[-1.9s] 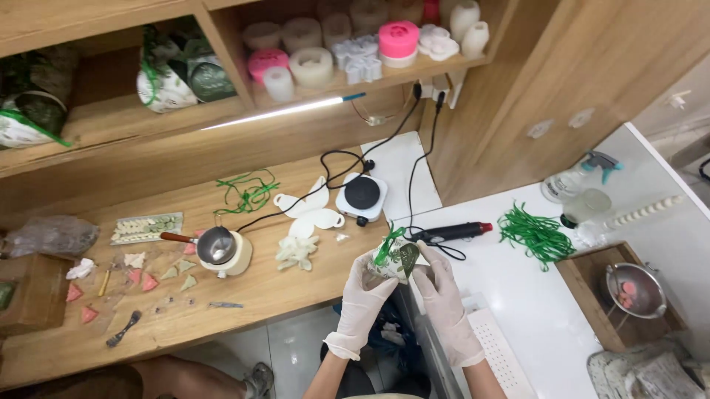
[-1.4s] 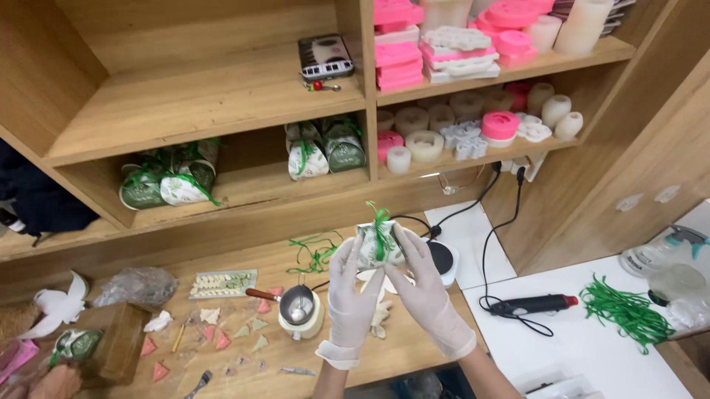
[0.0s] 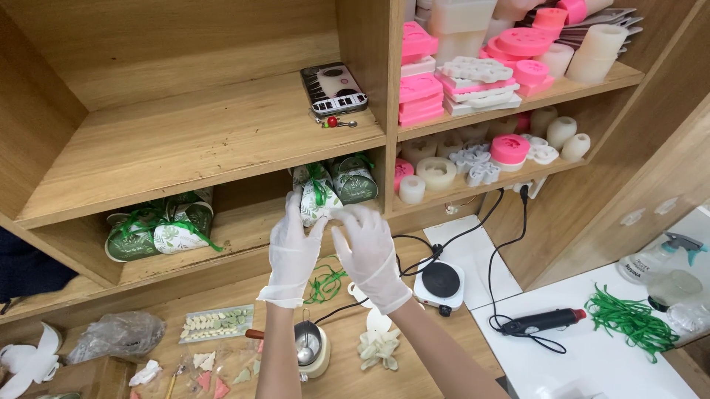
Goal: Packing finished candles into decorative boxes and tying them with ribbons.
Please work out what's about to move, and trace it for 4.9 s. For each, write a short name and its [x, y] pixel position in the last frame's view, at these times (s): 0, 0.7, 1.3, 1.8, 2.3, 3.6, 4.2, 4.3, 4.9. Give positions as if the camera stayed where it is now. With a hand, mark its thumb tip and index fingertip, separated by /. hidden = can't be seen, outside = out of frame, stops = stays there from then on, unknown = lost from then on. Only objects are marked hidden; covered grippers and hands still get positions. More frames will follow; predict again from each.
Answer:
left hand: [327, 218]/[299, 190] [295, 184]/[276, 168] [283, 158]/[288, 168] [297, 159]/[295, 158] [264, 192]/[265, 184] outside outside outside outside
right hand: [335, 231]/[338, 209] [321, 244]/[330, 203] [317, 245]/[323, 204] [319, 247]/[331, 201] [386, 289]/[399, 248] outside outside outside outside

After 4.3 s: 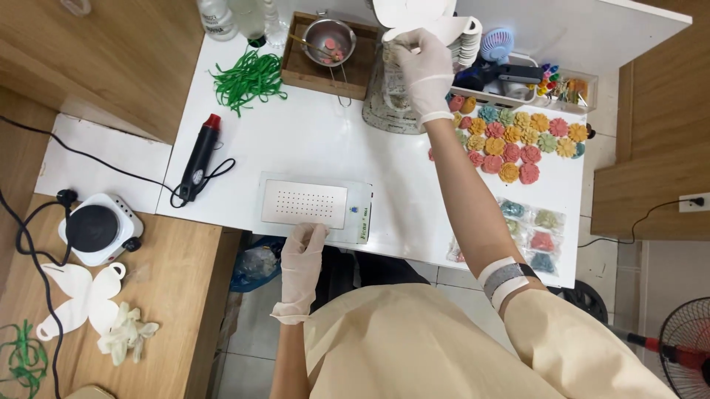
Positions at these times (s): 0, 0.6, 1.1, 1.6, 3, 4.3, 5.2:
foldable leaf-patterned paper box: [424, 18] [426, 23] [380, 90] [315, 201] [310, 162] [308, 184] [319, 174]
pale green candle in clear wrapper: [477, 235] [477, 235] [477, 235] [477, 235] [455, 208] [308, 185] [317, 178]
left hand: [323, 229]/[325, 229] [312, 231]/[315, 235] [302, 229]/[310, 219] [303, 236]/[296, 232] [390, 214]/[378, 196] [298, 195]/[263, 185] [314, 186]/[278, 168]
right hand: [396, 45]/[402, 39] [421, 30]/[422, 26] [372, 159]/[365, 148] [325, 261]/[322, 239] [456, 216]/[458, 206] [318, 189]/[319, 173] [326, 189]/[343, 166]

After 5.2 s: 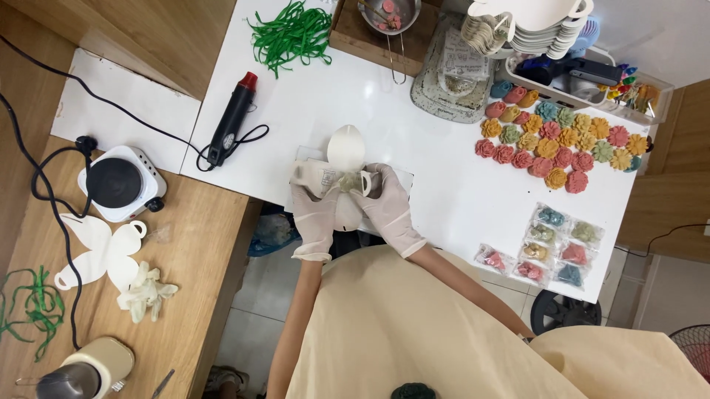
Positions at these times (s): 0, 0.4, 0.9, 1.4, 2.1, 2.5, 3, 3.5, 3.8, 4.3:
foldable leaf-patterned paper box: [345, 177] [350, 175] [347, 175] [345, 191] [337, 196] [339, 198] [343, 195] [340, 198] [333, 194] [334, 197]
left hand: [338, 186]/[302, 163] [340, 190]/[334, 151] [356, 197]/[349, 159] [343, 202]/[336, 175] [325, 215]/[310, 191] [337, 206]/[335, 192] [340, 204]/[334, 195] [301, 217]/[289, 204] [306, 230]/[302, 215] [325, 208]/[320, 190]
right hand: [351, 192]/[369, 168] [349, 195]/[356, 160] [361, 197]/[354, 179] [351, 193]/[350, 184] [349, 199]/[347, 190] [351, 198]/[346, 180] [355, 189]/[351, 176] [342, 186]/[330, 169] [348, 189]/[339, 174] [347, 195]/[341, 187]

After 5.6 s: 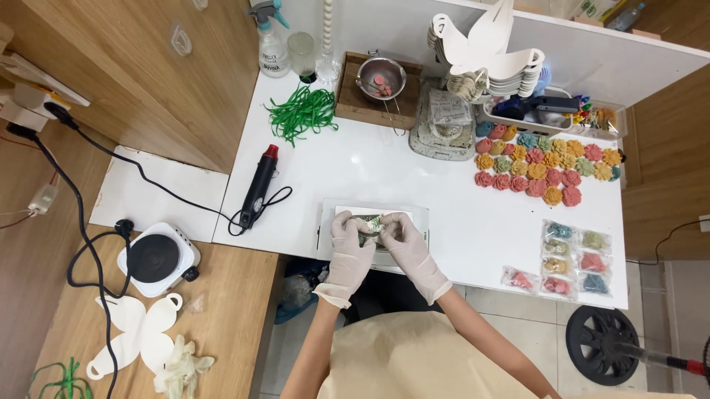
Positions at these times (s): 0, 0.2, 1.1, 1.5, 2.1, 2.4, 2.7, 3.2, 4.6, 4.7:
foldable leaf-patterned paper box: [371, 229] [369, 227] [360, 229] [373, 223] [373, 223] [369, 223] [377, 234] [380, 237] [396, 234] [396, 233]
green ribbon strand: hidden hidden hidden hidden [324, 112] [386, 171] [428, 204] [404, 225] [391, 239] [391, 238]
left hand: [370, 239]/[365, 228] [372, 235]/[364, 226] [372, 234]/[347, 217] [355, 260]/[320, 251] [340, 227]/[328, 217] [381, 234]/[358, 202] [370, 240]/[367, 219] [378, 257]/[363, 231] [389, 246]/[376, 221] [388, 245]/[370, 226]
right hand: [383, 233]/[383, 224] [382, 228]/[384, 222] [349, 128]/[347, 130] [316, 101]/[316, 90] [324, 100]/[323, 100] [393, 157]/[391, 156] [433, 200]/[430, 200] [423, 228]/[417, 225] [407, 235]/[402, 236] [405, 235]/[402, 236]

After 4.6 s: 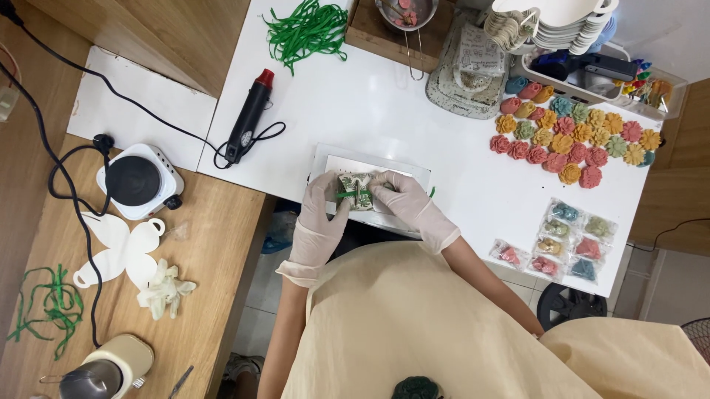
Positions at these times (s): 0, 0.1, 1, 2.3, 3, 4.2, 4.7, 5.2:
green ribbon strand: [355, 194] [355, 193] [353, 188] [362, 170] [351, 181] [323, 171] [342, 164] [335, 163]
left hand: [350, 202]/[336, 174] [349, 201]/[330, 180] [248, 170]/[261, 183] [376, 175]/[363, 156] [358, 193]/[358, 180] [343, 207]/[339, 203] [374, 272]/[372, 265] [244, 234]/[244, 228]
right hand: [375, 189]/[371, 190] [373, 189]/[370, 190] [445, 191]/[442, 185] [392, 167]/[391, 143] [361, 157]/[354, 162] [323, 160]/[317, 165] [315, 70]/[316, 74] [415, 100]/[413, 108]

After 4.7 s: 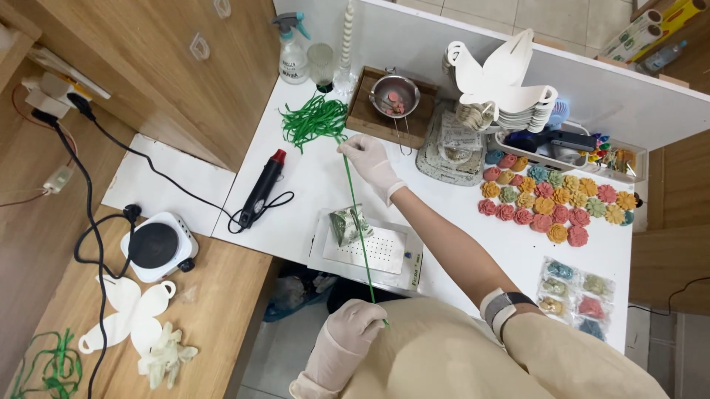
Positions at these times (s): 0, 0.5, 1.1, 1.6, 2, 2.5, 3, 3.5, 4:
green ribbon strand: [358, 225] [352, 224] [358, 226] [359, 237] [355, 244] [359, 235] [370, 227] [371, 234] [361, 233]
left hand: [380, 326]/[378, 319] [266, 278]/[267, 273] [332, 237]/[315, 214] [342, 245]/[334, 241] [345, 242]/[349, 241] [350, 226]/[346, 219] [356, 223]/[365, 218] [365, 230]/[372, 229] [347, 222]/[357, 218]
right hand: [343, 150]/[343, 153] [424, 178]/[423, 184] [388, 238]/[389, 206] [385, 245]/[388, 242] [381, 242]/[373, 225] [377, 225]/[374, 221] [385, 224]/[379, 206] [381, 227]/[373, 205] [376, 233]/[369, 214]

